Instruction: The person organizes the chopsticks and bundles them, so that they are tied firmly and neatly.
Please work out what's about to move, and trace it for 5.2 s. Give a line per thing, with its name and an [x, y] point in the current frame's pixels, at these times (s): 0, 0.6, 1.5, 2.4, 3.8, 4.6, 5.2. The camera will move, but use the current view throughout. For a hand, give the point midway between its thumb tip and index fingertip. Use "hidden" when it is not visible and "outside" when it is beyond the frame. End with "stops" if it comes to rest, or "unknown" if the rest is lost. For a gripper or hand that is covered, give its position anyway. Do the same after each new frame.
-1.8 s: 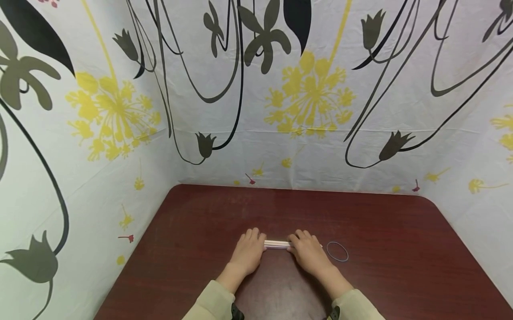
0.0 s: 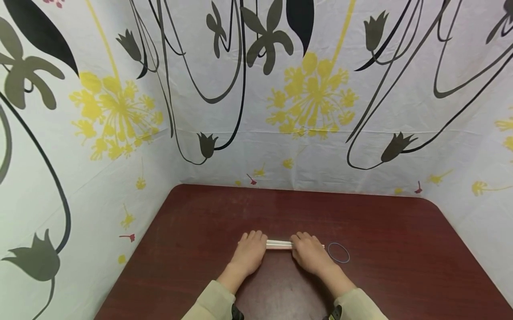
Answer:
bunch of white chopsticks: [281, 244] [280, 247] [278, 242] [273, 236] stops
left hand: [267, 247] [267, 248] [261, 238] [259, 227] stops
right hand: [298, 248] [298, 253] [294, 246] [321, 213] [337, 214] [339, 214] [332, 216]

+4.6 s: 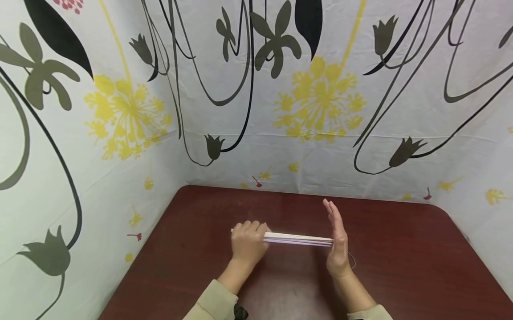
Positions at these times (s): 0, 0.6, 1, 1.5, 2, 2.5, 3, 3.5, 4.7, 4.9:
blue rubber band: [352, 260] [352, 260] [352, 260] [352, 260] [345, 258] [343, 255] [339, 240] [337, 240] [322, 248] [321, 249]
left hand: [265, 228] [264, 231] [263, 232] [264, 232] [265, 233] [266, 234] [265, 234] [265, 238] [261, 233] [261, 234]
right hand: [346, 218] [339, 220] [346, 242] [353, 251] [355, 252] [353, 250] [343, 237] [337, 238] [322, 256] [315, 260]

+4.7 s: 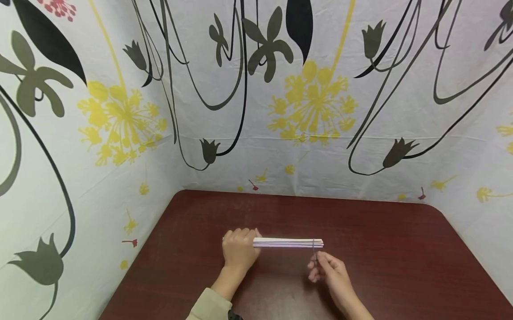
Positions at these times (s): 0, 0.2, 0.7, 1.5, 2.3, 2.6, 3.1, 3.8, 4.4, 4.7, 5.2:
blue rubber band: [313, 249] [313, 250] [299, 252] [315, 251] [309, 251] [311, 249] [314, 256] [309, 254] [300, 251] [300, 254] [305, 252]
left hand: [257, 236] [257, 237] [255, 240] [255, 234] [255, 236] [255, 237] [260, 238] [255, 237] [247, 234] [247, 236] [251, 238]
right hand: [318, 258] [311, 262] [287, 278] [319, 255] [314, 257] [324, 253] [316, 253] [319, 260] [295, 276] [303, 276] [305, 261]

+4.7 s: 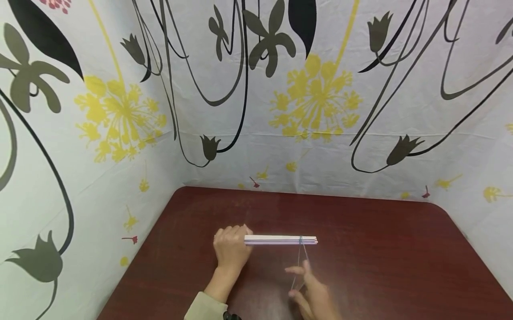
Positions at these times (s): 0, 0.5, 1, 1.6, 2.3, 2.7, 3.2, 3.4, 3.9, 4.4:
bunch of white chopsticks: [266, 240] [271, 243] [271, 247] stops
blue rubber band: [301, 253] [306, 252] [309, 250] [310, 253] [312, 256] [310, 255] stops
right hand: [304, 275] [306, 261] [323, 260] [324, 253] [318, 255] stops

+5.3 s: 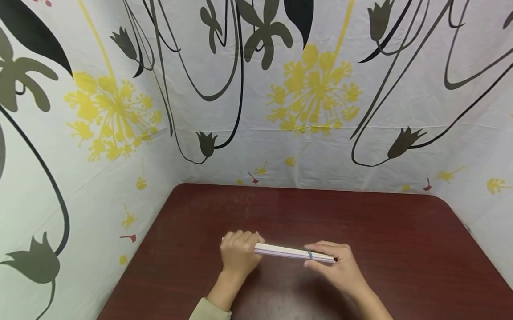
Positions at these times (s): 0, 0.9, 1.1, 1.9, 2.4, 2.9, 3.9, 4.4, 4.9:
bunch of white chopsticks: [278, 252] [279, 252] [279, 252] [283, 247] [280, 247] [278, 247] [286, 252] [286, 251] [289, 254]
blue rubber band: [310, 254] [304, 257] [304, 254] [305, 251] [303, 250] [295, 249] [295, 251] [295, 252] [291, 254]
left hand: [258, 239] [261, 240] [259, 240] [264, 236] [262, 235] [260, 236] [267, 242] stops
right hand: [310, 255] [305, 260] [307, 257] [310, 255] [309, 253] [307, 252] [294, 254] [294, 253] [289, 254]

